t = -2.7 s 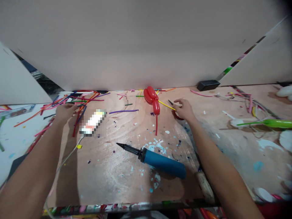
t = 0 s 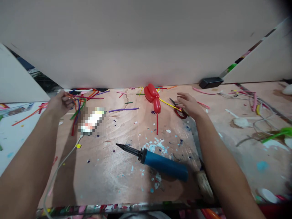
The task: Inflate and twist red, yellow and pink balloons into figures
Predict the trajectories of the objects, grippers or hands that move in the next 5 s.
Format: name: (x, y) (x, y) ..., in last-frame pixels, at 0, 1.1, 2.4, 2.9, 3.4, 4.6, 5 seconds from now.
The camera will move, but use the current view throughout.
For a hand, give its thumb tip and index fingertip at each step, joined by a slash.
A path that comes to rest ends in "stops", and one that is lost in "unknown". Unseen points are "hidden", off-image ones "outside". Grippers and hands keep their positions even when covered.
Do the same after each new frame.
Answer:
uninflated orange balloon: (82, 103) (155, 111) (255, 74) (231, 101) (215, 119) stops
uninflated green balloon: (82, 109) (82, 109) (82, 109) (82, 109) (82, 109) (82, 109) (56, 104)
bunch of uninflated balloons, blue and other colors: hidden hidden hidden hidden (88, 106) (159, 115) (157, 110)
left hand: (68, 91)/(70, 96) (156, 126)/(160, 127) (103, 114)/(105, 112) (87, 120)/(87, 118) (90, 100)/(88, 99) unknown
right hand: (176, 99)/(176, 94) (159, 100)/(160, 102) (237, 84)/(247, 71) unknown

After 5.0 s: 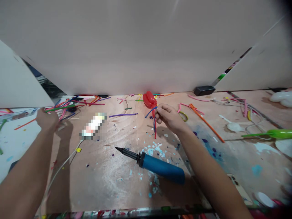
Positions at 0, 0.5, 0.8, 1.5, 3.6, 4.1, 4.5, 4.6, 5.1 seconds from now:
uninflated green balloon: (62, 108) (66, 124) (66, 124) (66, 124) (131, 110) (145, 125) (144, 124) (142, 125) (160, 82)
bunch of uninflated balloons, blue and other colors: (154, 114) (137, 102) (137, 112) (139, 115) (139, 120) (154, 131) (153, 132) (152, 133) (148, 124)
left hand: (58, 107)/(44, 102) (139, 104)/(145, 104) (129, 102)/(131, 102) (140, 117)/(141, 120) (128, 102)/(131, 101) (93, 108)/(94, 108) (111, 120)/(113, 117) (134, 128)/(134, 121) (162, 85)/(161, 90)
right hand: (156, 109)/(156, 114) (140, 109)/(140, 111) (143, 119)/(144, 122) (144, 121)/(143, 124) (135, 126)/(133, 116) (147, 114)/(147, 116) (144, 115)/(143, 117) (142, 117)/(141, 118) (143, 118)/(143, 121)

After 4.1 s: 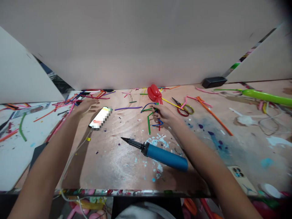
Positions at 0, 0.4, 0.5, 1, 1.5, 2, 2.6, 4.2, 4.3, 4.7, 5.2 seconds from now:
uninflated green balloon: (149, 117) (149, 116) (147, 116) (165, 73) (169, 96) stops
bunch of uninflated balloons, blue and other colors: (159, 123) (158, 123) (157, 123) (152, 116) (149, 118) (147, 118) (153, 121) (151, 124) (152, 124) (149, 124) (153, 123)
uninflated magenta balloon: hidden hidden hidden hidden hidden (109, 89) (143, 124) (142, 128) (142, 128) (142, 130) (142, 134)
uninflated blue balloon: hidden hidden hidden hidden hidden hidden (85, 105) (84, 92) (85, 92) (119, 91) (154, 124)
left hand: (99, 101)/(100, 102) (117, 112)/(119, 110) (138, 119)/(139, 113) (167, 76)/(166, 81) unknown
right hand: (151, 106)/(152, 108) (148, 107)/(148, 109) (147, 108)/(146, 110) (148, 109)/(148, 113) (144, 115)/(145, 120) (143, 117)/(143, 119) (150, 102)/(150, 110) (142, 112)/(144, 115) (142, 113)/(144, 115) (143, 110)/(138, 115) (155, 99)/(153, 109)

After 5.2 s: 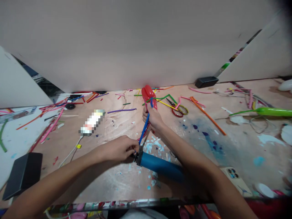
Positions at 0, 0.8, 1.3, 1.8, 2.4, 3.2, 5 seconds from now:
bunch of uninflated balloons, blue and other colors: (146, 127) (146, 134) (144, 132) (143, 132) (142, 135) (142, 138) (141, 137)
uninflated magenta balloon: (135, 139) (136, 145) (138, 143) (136, 144) (133, 146) (138, 151) (131, 152)
uninflated blue balloon: (144, 131) (141, 144) (141, 137) (136, 137) (133, 143) (150, 149) (133, 145)
uninflated red balloon: hidden hidden hidden hidden (130, 114) (139, 120) (127, 146)
left hand: (135, 153)/(136, 156) (89, 109)/(87, 108) (84, 103)/(79, 101) unknown
right hand: (147, 101)/(146, 111) (143, 109)/(144, 113) (136, 114)/(140, 119) (135, 114)/(139, 120) (135, 113)/(132, 116) (129, 124)/(132, 133) (133, 119)/(141, 124)

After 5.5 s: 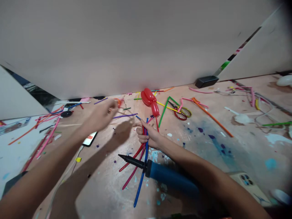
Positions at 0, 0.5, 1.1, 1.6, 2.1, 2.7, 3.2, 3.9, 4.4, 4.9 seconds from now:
bunch of uninflated balloons, blue and other colors: (145, 149) (144, 147) (144, 148) (144, 148) (142, 156) (141, 155) (142, 149) stops
uninflated magenta balloon: (136, 168) (134, 174) (133, 181) (132, 180) (132, 190) hidden hidden hidden hidden hidden
uninflated blue balloon: (142, 175) (143, 174) (140, 178) (141, 175) (137, 192) (136, 188) (136, 187) (137, 185) (135, 189) (133, 192)
uninflated red balloon: (131, 159) (132, 165) (133, 172) (134, 171) hidden hidden hidden hidden hidden hidden
uninflated orange and red balloons: (120, 103) (144, 145) (140, 150) (140, 148) (138, 165) hidden hidden hidden hidden hidden
uninflated white balloons: hidden hidden (87, 103) (89, 102) (124, 113) (141, 151) (143, 148) (139, 145) (144, 149) (142, 149)
uninflated pink, orange and red balloons: hidden hidden hidden hidden (44, 119) (44, 119) (44, 119) (44, 119) (55, 113) (57, 112)
left hand: (118, 107)/(117, 110) (136, 170)/(136, 172) (89, 105)/(86, 103) (91, 105)/(87, 105) (132, 122)/(135, 121) (114, 139)/(116, 136) (86, 104)/(83, 107) (127, 161)/(132, 159) (55, 120)/(52, 115) (60, 111)/(54, 115)
right hand: (140, 120)/(138, 127) (141, 120)/(143, 126) (136, 129)/(142, 133) (135, 130)/(140, 133) (139, 121)/(139, 132) (140, 123)/(144, 132) (137, 126)/(141, 133) (140, 123)/(145, 132) (136, 126)/(144, 135) (135, 127)/(142, 135)

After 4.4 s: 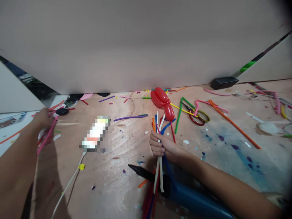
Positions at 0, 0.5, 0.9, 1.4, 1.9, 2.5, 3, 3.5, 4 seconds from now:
bunch of uninflated balloons, blue and other colors: (160, 159) (159, 159) (158, 162) (160, 164) (160, 167) (156, 163) (159, 165) (160, 167) (155, 174)
uninflated blue balloon: (152, 211) (150, 216) outside outside outside outside outside outside outside
uninflated white balloons: (160, 159) (159, 160) (158, 162) (159, 164) (159, 167) (152, 157) (155, 164) (155, 169) (152, 173)
uninflated pink, orange and red balloons: (52, 109) (55, 109) (79, 77) (130, 106) (130, 109) (140, 125) (156, 153) (146, 158) (149, 163)
left hand: (53, 118)/(50, 111) (58, 108)/(52, 112) (80, 79)/(78, 79) (129, 105)/(128, 108) (132, 100)/(131, 104) (142, 127)/(139, 126) (155, 139)/(156, 141) (145, 102)/(142, 103) (151, 142)/(154, 141)
right hand: (150, 131)/(158, 142) (149, 132)/(156, 142) (148, 133)/(157, 143) (148, 133)/(156, 143) (150, 132)/(153, 141) (156, 128)/(157, 140) (159, 127)/(159, 137) (157, 128)/(158, 139) (154, 134)/(156, 141)

